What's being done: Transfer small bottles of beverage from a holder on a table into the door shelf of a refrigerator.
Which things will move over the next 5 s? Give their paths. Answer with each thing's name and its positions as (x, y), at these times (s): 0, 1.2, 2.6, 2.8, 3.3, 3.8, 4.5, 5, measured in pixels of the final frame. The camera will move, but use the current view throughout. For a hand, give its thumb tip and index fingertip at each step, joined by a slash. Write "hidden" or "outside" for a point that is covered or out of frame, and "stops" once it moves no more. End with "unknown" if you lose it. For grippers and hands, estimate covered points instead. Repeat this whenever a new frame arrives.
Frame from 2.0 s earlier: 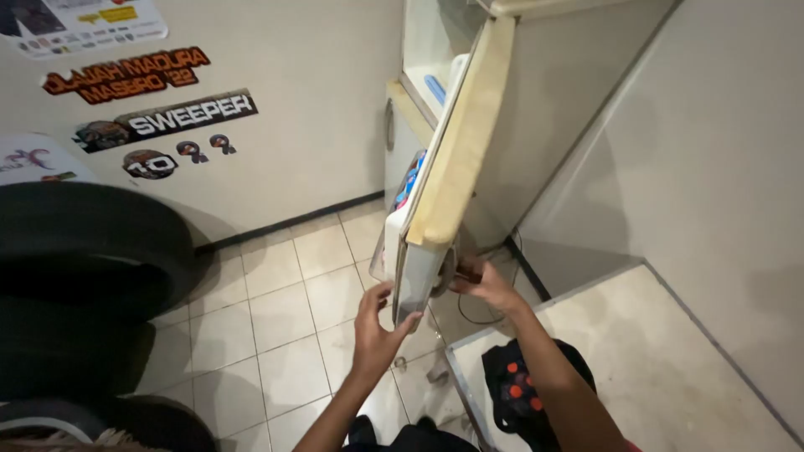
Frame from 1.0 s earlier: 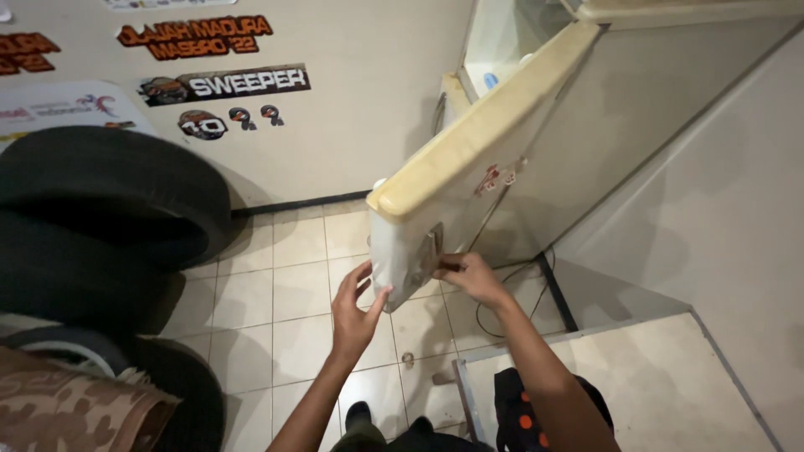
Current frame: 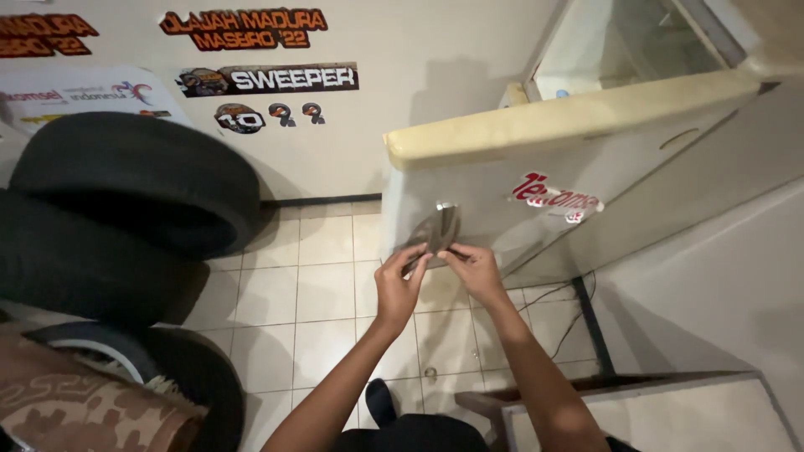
upper freezer door with red sticker: (553, 188) (544, 73) (575, 34) (576, 26) (565, 38) (556, 40) stops
left hand: (427, 257)/(424, 244) (423, 76)/(424, 68) outside outside outside stops
right hand: (443, 255)/(439, 244) (435, 94)/(437, 92) (497, 11)/(504, 14) (499, 0)/(506, 2) (493, 15)/(502, 20) (487, 10)/(496, 17) stops

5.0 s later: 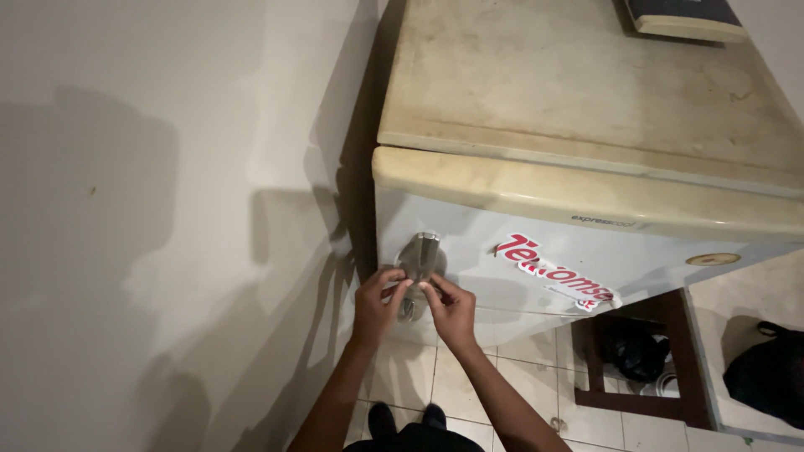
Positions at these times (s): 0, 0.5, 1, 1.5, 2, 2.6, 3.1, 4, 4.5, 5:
upper freezer door with red sticker: (559, 254) (558, 252) (548, 203) stops
lower refrigerator door with clear shelves: (492, 326) (492, 326) (492, 326) (492, 326) (492, 326) (458, 278) (456, 280) (478, 298) (505, 331) (528, 338)
left hand: (408, 283)/(401, 273) (411, 285)/(403, 271) (403, 290)/(399, 274) (392, 300)/(391, 290) (386, 306)/(381, 293) (390, 302)/(388, 292) (392, 298)/(390, 288) (406, 337)/(405, 328) (424, 373)/(423, 373) (447, 390)/(436, 355)
right hand: (423, 287)/(429, 274) (428, 291)/(435, 271) (442, 295)/(447, 274) (431, 304)/(434, 288) (407, 305)/(415, 291) (399, 302)/(402, 298) (401, 297)/(404, 292) (415, 336)/(418, 330) (442, 363)/(444, 365) (474, 376)/(479, 371)

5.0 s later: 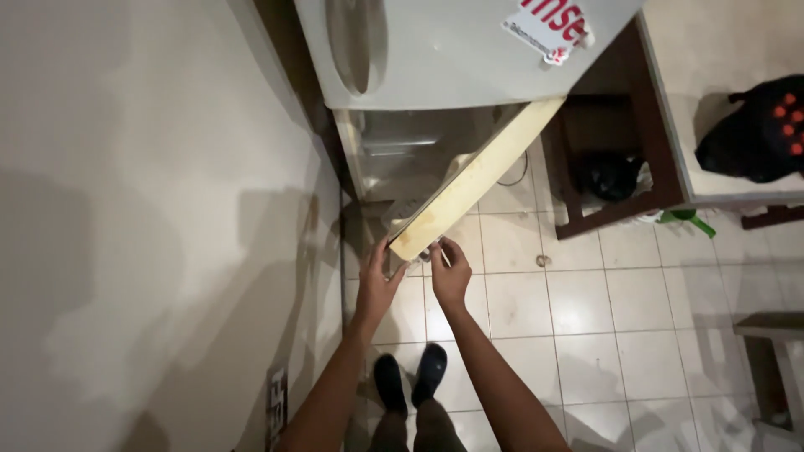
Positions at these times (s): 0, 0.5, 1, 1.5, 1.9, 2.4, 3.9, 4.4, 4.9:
lower refrigerator door with clear shelves: (471, 186) (488, 186) (526, 198) (558, 223) (586, 241) (619, 241) (647, 232) (637, 233) (627, 227)
left hand: (407, 265)/(387, 234) (437, 276)/(424, 251) (481, 295)/(477, 280) (537, 323)/(533, 308) (595, 348)/(607, 327) (661, 350)/(677, 339) (787, 314)/(796, 303) (800, 312)/outside (791, 310)/(795, 299)
right hand: (434, 245)/(441, 238) (467, 255)/(475, 243) (505, 294)/(517, 276) (568, 325)/(576, 309) (619, 347)/(627, 332) (674, 359)/(701, 344) outside outside outside

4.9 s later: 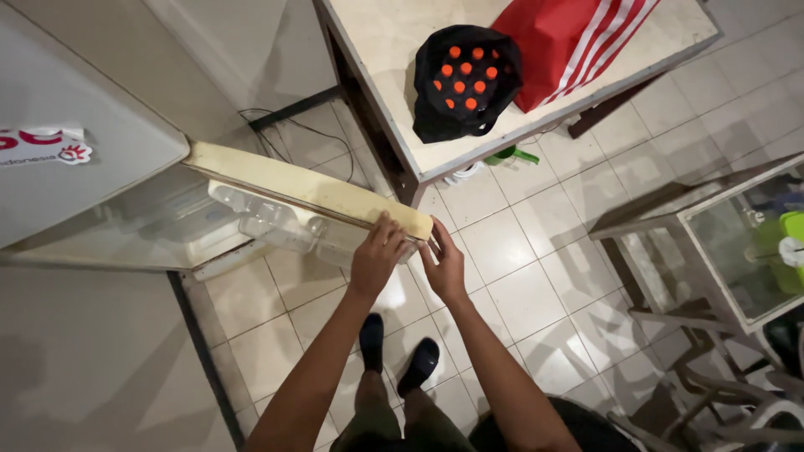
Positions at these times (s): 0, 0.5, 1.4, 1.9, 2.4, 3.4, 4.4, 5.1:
lower refrigerator door with clear shelves: (308, 205) (307, 199) (298, 189) stops
left hand: (403, 244)/(401, 233) (397, 256)/(384, 228) (387, 376)/(376, 333) (417, 372)/(410, 326) (516, 305)/(507, 266) (540, 96)/(529, 72) outside (439, 27)/(432, 36)
right hand: (420, 244)/(432, 216) (428, 260)/(442, 234) (458, 372)/(476, 328) (488, 379)/(505, 332) (576, 309)/(586, 265) (609, 90)/(610, 58) outside outside/(483, 4)

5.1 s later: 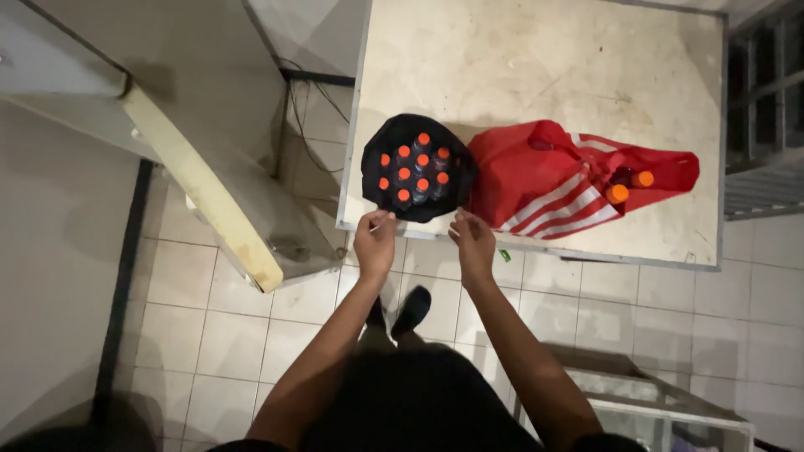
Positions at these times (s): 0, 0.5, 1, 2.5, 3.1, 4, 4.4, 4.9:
black bag of orange-capped bottles: (417, 168) (409, 161) (407, 156) (421, 158) (420, 151) (411, 185) (403, 169) (406, 189)
left hand: (391, 216)/(385, 214) (374, 196)/(368, 201) (370, 192)/(380, 185) (370, 175)/(378, 171) (369, 151)/(367, 139) (371, 152)/(381, 154) (387, 138)/(381, 117) (391, 142)/(394, 148)
right hand: (459, 217)/(458, 213) (447, 201)/(450, 197) (447, 182)/(441, 167) (420, 193)/(414, 179) (390, 154)/(386, 143) (379, 148)/(379, 151) (401, 143)/(401, 121) (408, 141)/(409, 142)

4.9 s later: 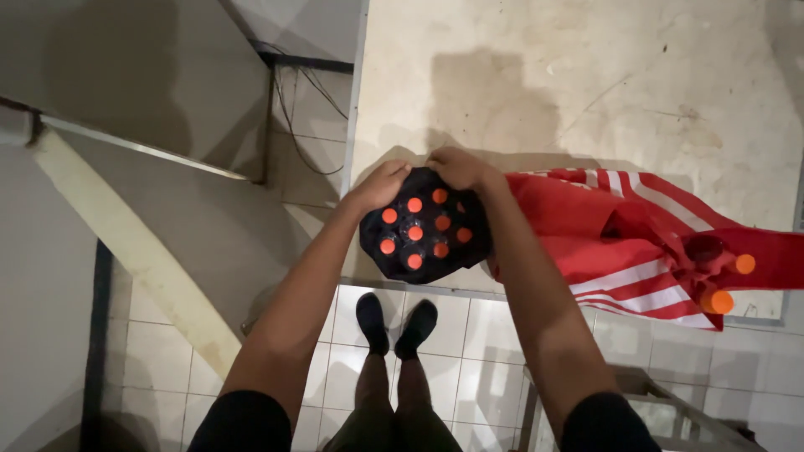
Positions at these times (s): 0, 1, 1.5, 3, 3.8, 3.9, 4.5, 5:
black bag of orange-capped bottles: (423, 226) (417, 233) (407, 227) (409, 209) (408, 191) stops
left hand: (410, 168)/(412, 174) (438, 174)/(448, 165) (456, 192)/(462, 189) (479, 205)/(474, 198) (445, 236)/(454, 229) (445, 240)/(455, 232) (444, 248)/(455, 240) (437, 252)/(438, 241)
right hand: (431, 165)/(431, 162) (471, 189)/(470, 170) (473, 209)/(473, 203) (489, 232)/(488, 225) (472, 225)/(464, 222) (466, 229)/(465, 215) (469, 218)/(462, 225) (468, 226)/(458, 221)

